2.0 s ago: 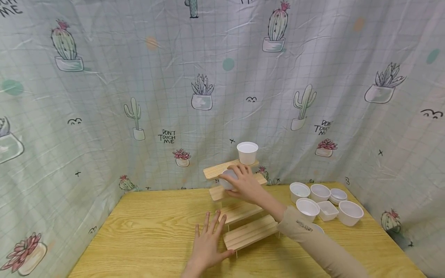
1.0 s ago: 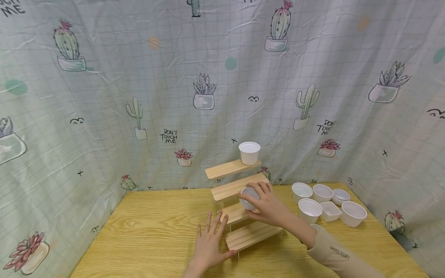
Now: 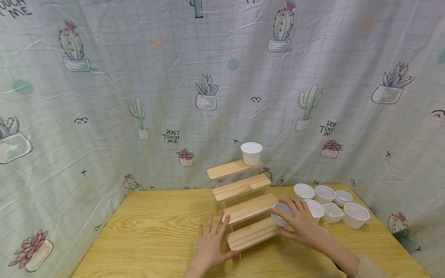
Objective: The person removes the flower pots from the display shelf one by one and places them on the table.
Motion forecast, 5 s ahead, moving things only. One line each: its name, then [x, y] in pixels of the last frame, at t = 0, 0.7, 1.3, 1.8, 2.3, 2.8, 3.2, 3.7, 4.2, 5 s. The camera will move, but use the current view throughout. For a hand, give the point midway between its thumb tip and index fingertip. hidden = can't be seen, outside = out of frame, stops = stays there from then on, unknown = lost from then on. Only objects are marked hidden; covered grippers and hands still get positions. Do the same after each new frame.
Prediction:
short round white pot: [282, 215] [306, 219] [322, 221] [335, 224] [341, 227] [340, 231] stops
right hand: [272, 219] [296, 223] [313, 225] [324, 226] [334, 229] [331, 233] [331, 234] [332, 235] [332, 235] [312, 212]

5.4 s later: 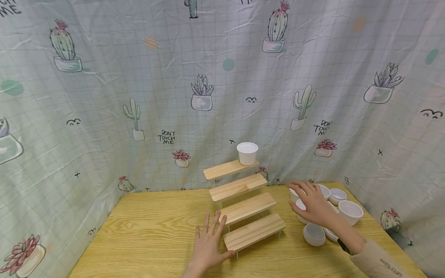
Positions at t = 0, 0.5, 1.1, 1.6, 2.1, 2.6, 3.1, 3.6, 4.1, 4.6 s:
white tapered pot with rim: [247, 153] [247, 153] [247, 153] [247, 153] [247, 153] [246, 154] [247, 153] [248, 155] [249, 160] [250, 170]
right hand: [287, 195] [268, 178] [252, 156] [241, 150] [237, 147] [237, 148] [237, 150] [239, 153] [241, 158] [242, 172]

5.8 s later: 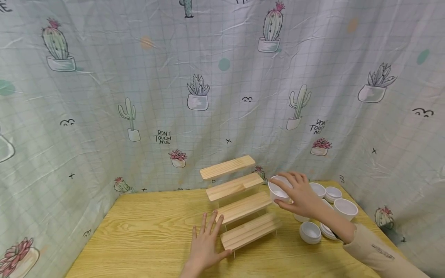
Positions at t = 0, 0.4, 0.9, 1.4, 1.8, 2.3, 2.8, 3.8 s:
white tapered pot with rim: [280, 189] [293, 198] [316, 206] [335, 212] [348, 215] [358, 221] [361, 225] hidden
right hand: [270, 191] [283, 198] [305, 206] [322, 213] [337, 215] [346, 220] [350, 225] unknown

